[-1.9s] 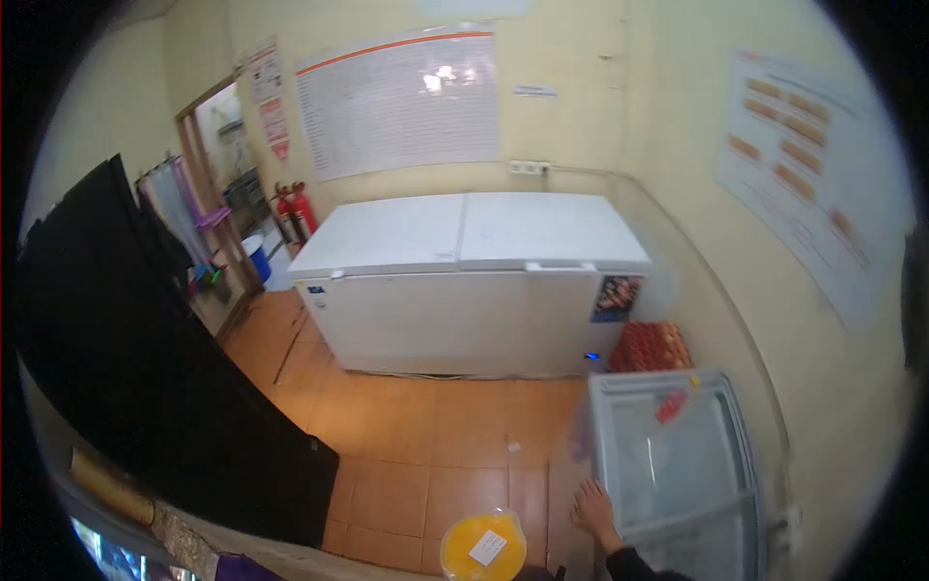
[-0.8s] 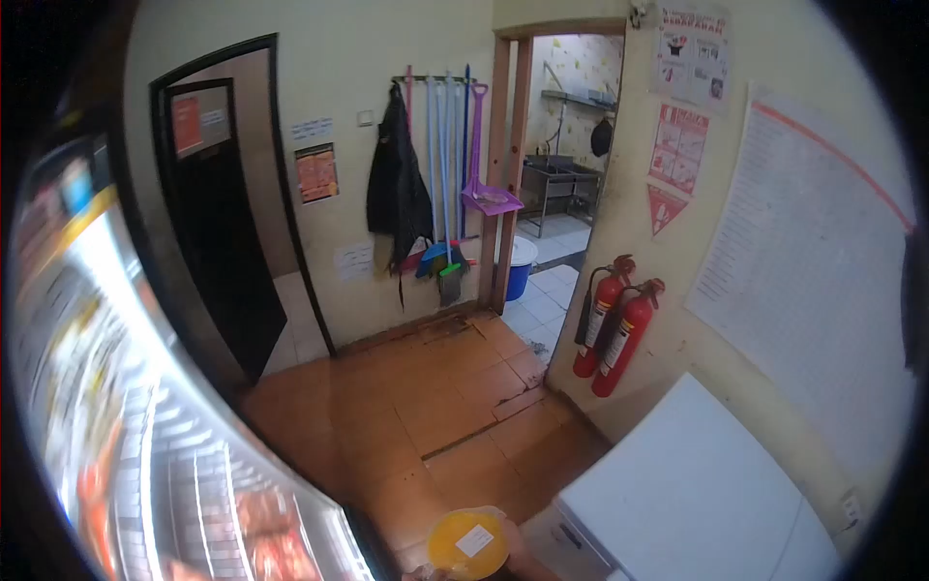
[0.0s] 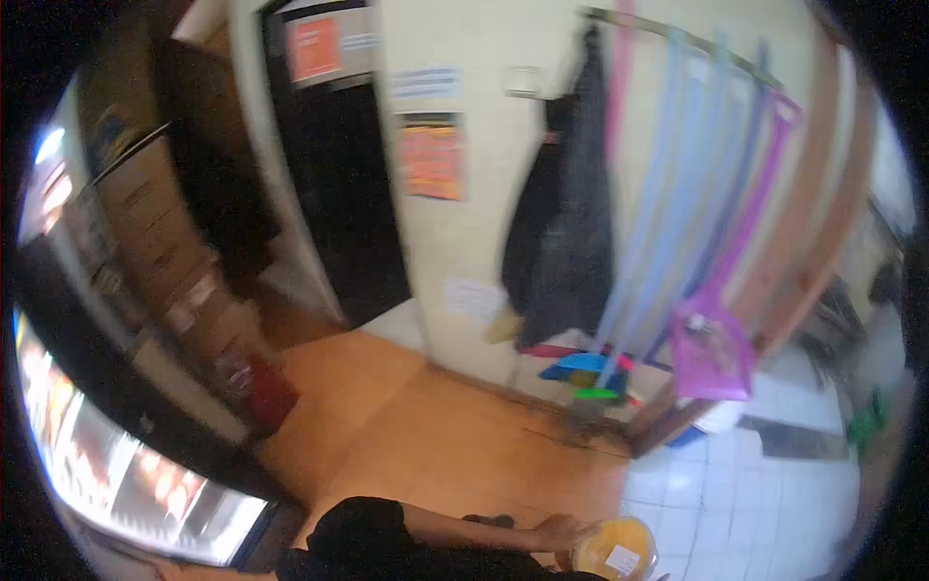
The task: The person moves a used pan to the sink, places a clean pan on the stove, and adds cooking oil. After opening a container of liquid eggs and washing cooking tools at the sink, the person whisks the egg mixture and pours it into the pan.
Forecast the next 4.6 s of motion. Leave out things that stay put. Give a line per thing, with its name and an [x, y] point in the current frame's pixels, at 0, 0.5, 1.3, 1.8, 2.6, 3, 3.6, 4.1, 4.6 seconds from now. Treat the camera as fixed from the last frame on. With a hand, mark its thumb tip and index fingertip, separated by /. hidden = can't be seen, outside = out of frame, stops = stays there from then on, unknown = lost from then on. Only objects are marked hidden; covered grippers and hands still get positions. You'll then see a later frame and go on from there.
clear jug of liquid eggs with labelled plastic wrap: [614, 555] [833, 455] hidden hidden hidden hidden hidden hidden hidden
left hand: [587, 541]/[593, 531] [810, 440]/[804, 451] [876, 449]/[875, 448] unknown
right hand: [675, 564]/[650, 540] [826, 494]/[822, 479] unknown

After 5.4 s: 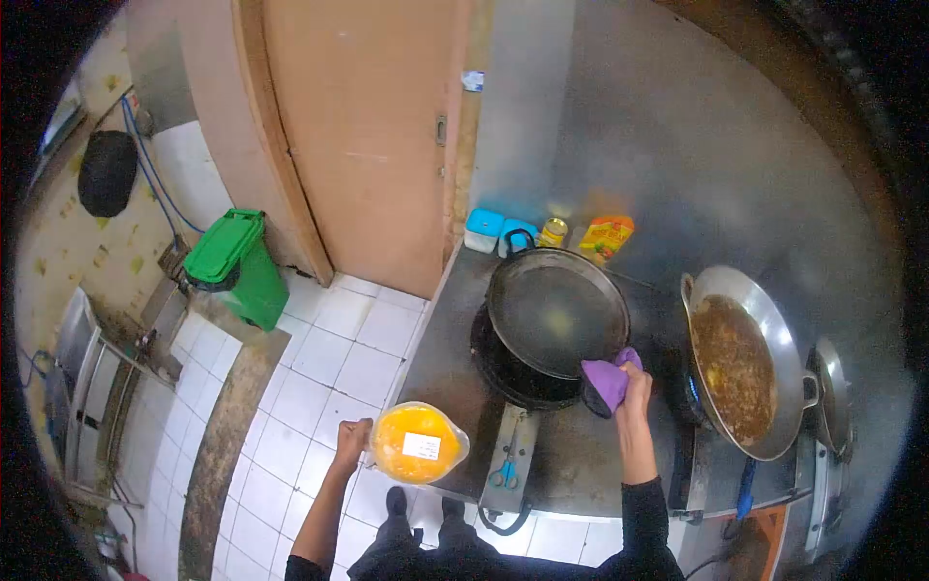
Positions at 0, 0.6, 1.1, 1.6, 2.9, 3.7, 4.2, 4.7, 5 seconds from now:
clear jug of liquid eggs with labelled plastic wrap: [417, 443] [385, 447] hidden hidden hidden hidden hidden hidden hidden
purple cloth: [611, 379] [500, 350] [183, 330] [87, 343] [49, 417] [81, 428] [56, 399] [67, 389] [62, 391]
small black two-handled wok: [557, 314] [410, 272] [160, 304] [80, 348] [59, 426] [86, 436] stops
left hand: [367, 420]/[373, 437] [246, 476]/[261, 480] [178, 514]/[190, 514] [150, 534]/[160, 534] [101, 497]/[107, 497] [95, 507]/[102, 508] [92, 498]/[100, 500] [93, 494]/[101, 496] [93, 505]/[101, 506]
right hand: [624, 365]/[623, 369] [510, 329]/[507, 326] [177, 313]/[176, 312] [82, 335]/[82, 336] unknown

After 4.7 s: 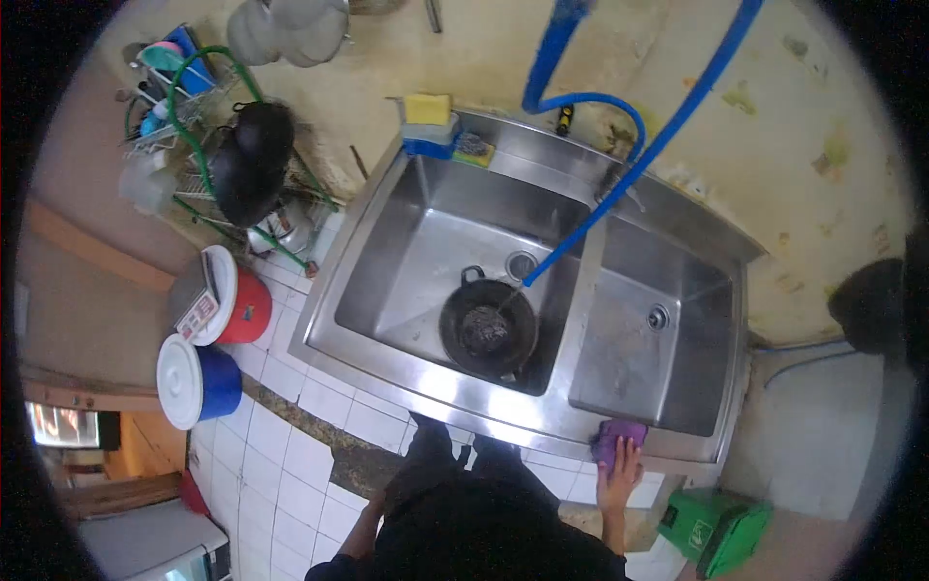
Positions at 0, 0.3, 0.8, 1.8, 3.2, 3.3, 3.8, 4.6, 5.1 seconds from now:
pink frying pan with scorched underside: hidden hidden hidden [240, 226] [240, 226] [240, 226] [239, 219] [240, 231] [252, 254]
left hand: [384, 481]/[395, 487] [357, 479]/[373, 484] [253, 466]/[280, 470] [236, 337]/[236, 332] [226, 324]/[227, 326] [222, 322]/[223, 324] [218, 317]/[219, 319] [229, 321]/[229, 325] [232, 323]/[232, 328]
right hand: [605, 465]/[624, 442] [570, 464]/[584, 452] [324, 401]/[330, 417] [244, 259]/[242, 255] [252, 252]/[253, 248] [250, 253]/[253, 254] [255, 253]/[259, 251] [255, 255]/[256, 247] [279, 270]/[279, 264]

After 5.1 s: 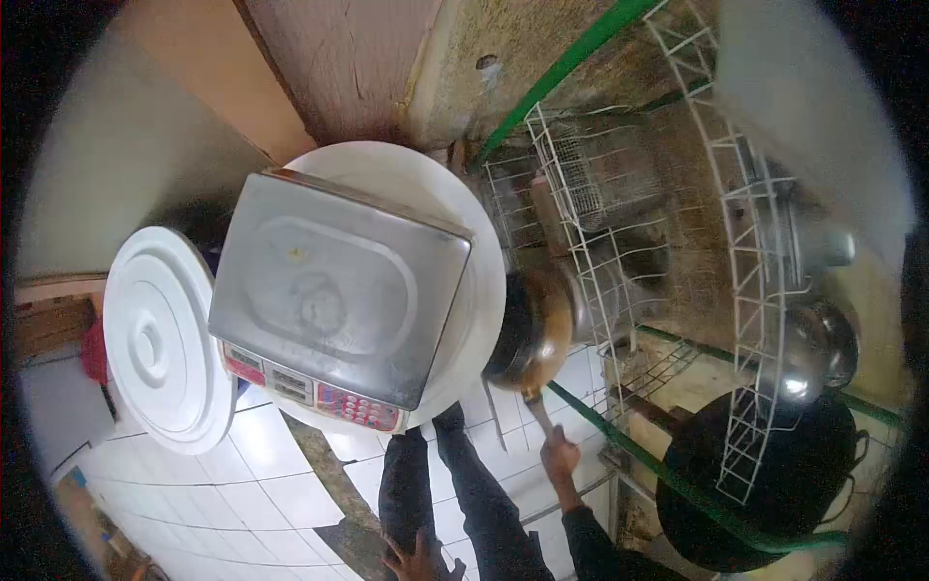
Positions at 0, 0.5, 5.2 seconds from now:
pink frying pan with scorched underside: [528, 330] [568, 520] hidden
left hand: [459, 564]/[436, 546] outside unknown
right hand: [549, 442]/[557, 430] outside/[612, 564] unknown

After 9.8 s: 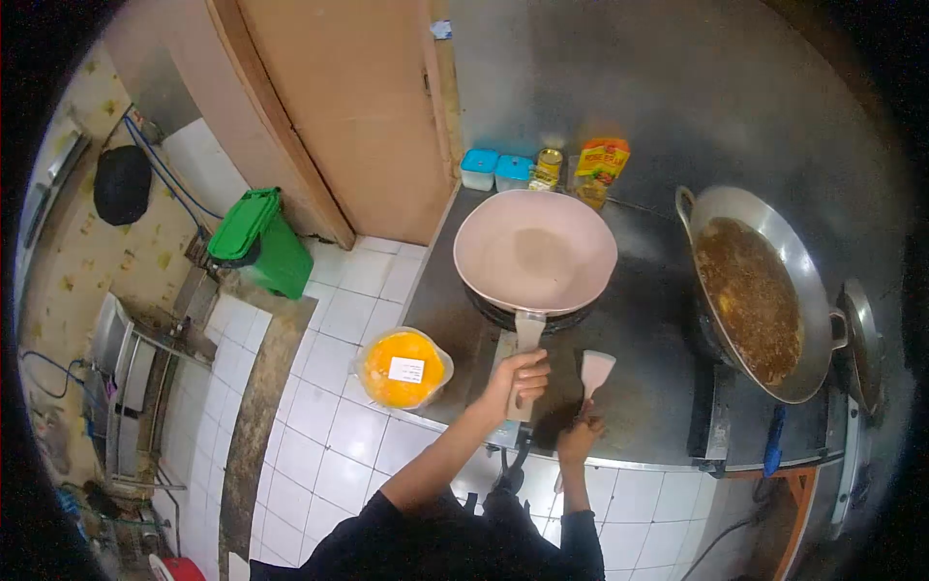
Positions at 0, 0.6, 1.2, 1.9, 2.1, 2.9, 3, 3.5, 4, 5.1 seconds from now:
clear jug of liquid eggs with labelled plastic wrap: [402, 369] [412, 374] [408, 374] [391, 322] stops
yellow cooking oil pouch: [599, 170] [599, 170] [599, 170] [605, 144] [558, 86] [482, 163] [480, 163] [480, 173] [496, 163] [489, 159]
left hand: [539, 351]/[541, 359] [358, 359]/[361, 349] [511, 162]/[509, 161] [601, 123]/[588, 131] [557, 58]/[549, 68] [525, 155]/[530, 161] [521, 157]/[526, 163] [525, 173]/[530, 174] [546, 155]/[549, 161] [533, 144]/[538, 151]
right hand: [571, 430]/[594, 399] [425, 378]/[443, 368] [438, 362]/[444, 357] [380, 279]/[407, 287] [450, 138]/[486, 143] [462, 168]/[475, 162] [462, 170]/[474, 164] [459, 175]/[470, 168] [477, 166]/[483, 161] [476, 168]/[481, 163]

